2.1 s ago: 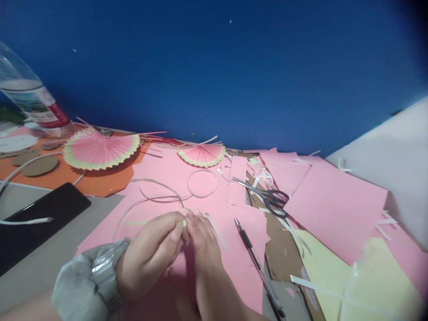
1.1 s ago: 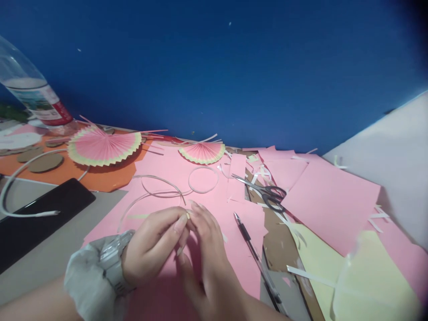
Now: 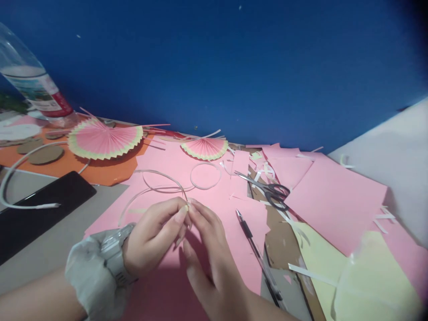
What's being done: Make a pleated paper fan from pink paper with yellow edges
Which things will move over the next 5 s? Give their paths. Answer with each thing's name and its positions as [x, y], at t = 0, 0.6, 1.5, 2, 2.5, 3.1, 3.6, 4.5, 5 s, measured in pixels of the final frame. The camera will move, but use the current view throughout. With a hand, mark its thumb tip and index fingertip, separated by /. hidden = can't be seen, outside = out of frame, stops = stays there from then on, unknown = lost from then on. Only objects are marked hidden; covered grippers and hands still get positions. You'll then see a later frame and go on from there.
narrow yellow paper strip: [188, 207] [188, 208] [187, 209] [187, 210] [186, 209] [189, 211] [197, 222] [202, 214] [204, 216]
left hand: [186, 208]/[186, 231] [184, 208]/[187, 231] [183, 208]/[184, 235] [185, 207]/[185, 232] [182, 205]/[183, 233] [187, 209]/[191, 230] [193, 225]/[192, 240] [178, 206]/[185, 225] [190, 215]/[191, 230]
right hand: [190, 246]/[187, 209] [191, 244]/[186, 209] [192, 244]/[186, 211] [192, 246]/[185, 211] [190, 246]/[184, 212] [194, 244]/[190, 212] [200, 231]/[196, 221] [214, 214]/[205, 217] [212, 217]/[204, 226]

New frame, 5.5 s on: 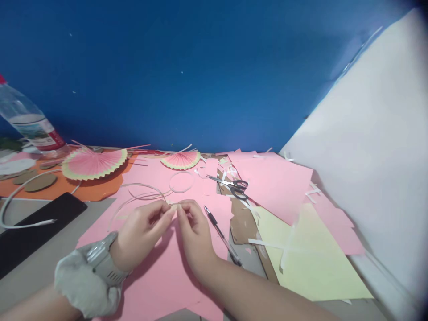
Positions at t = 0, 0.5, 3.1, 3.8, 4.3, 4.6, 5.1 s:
narrow yellow paper strip: [175, 206] [168, 194] [105, 307] [119, 320] [138, 306] [148, 299] [140, 271]
pink paper sheet with yellow edge: [164, 269] [164, 269] [164, 269] [164, 269] [164, 269] [159, 266] [176, 302]
left hand: [174, 214]/[167, 228] [142, 145]/[139, 156] unknown
right hand: [179, 208]/[173, 215] [180, 209]/[176, 212] [127, 298]/[134, 310] [124, 315]/[132, 317] outside [159, 280]/[172, 292] [142, 264]/[156, 270]

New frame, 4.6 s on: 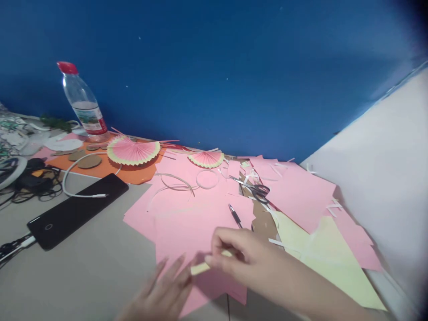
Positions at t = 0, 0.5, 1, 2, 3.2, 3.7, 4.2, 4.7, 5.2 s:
narrow yellow paper strip: [203, 267] [183, 247] [177, 239] stops
pink paper sheet with yellow edge: [193, 247] [210, 276] [207, 284] stops
left hand: [182, 299]/[195, 277] [165, 306]/[184, 285] [173, 317]/[181, 277] [164, 304]/[173, 253] [163, 309]/[172, 251] [166, 305]/[171, 249] [168, 308]/[171, 247] [167, 306]/[174, 251] [167, 307]/[172, 253]
right hand: [212, 254]/[221, 265] [186, 242]/[195, 249] [176, 236]/[186, 244] [181, 238]/[189, 243] [178, 239]/[187, 242] [179, 238]/[188, 242] [182, 236]/[188, 241] stops

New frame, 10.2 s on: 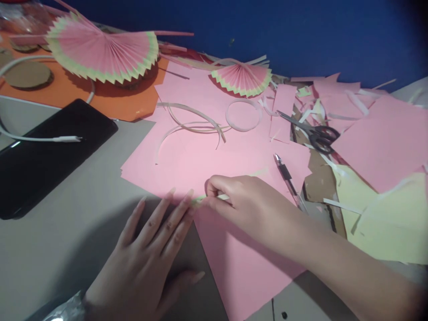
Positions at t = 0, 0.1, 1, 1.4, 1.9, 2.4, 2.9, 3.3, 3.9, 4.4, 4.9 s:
narrow yellow paper strip: [207, 200] [208, 200] [207, 199] [206, 202] [205, 212] [195, 222] [210, 200] stops
left hand: [199, 269]/[196, 213] [199, 268]/[197, 212] [200, 267]/[203, 215] [199, 271]/[200, 221] [197, 265]/[201, 220] [197, 266]/[199, 222] [200, 268]/[203, 217] [200, 267]/[201, 216] stops
right hand: [211, 197]/[222, 204] [212, 196]/[222, 205] [212, 194]/[218, 202] [212, 197]/[221, 207] [194, 211]/[209, 222] [199, 219]/[213, 229] [212, 199]/[222, 208] [212, 196]/[221, 204] stops

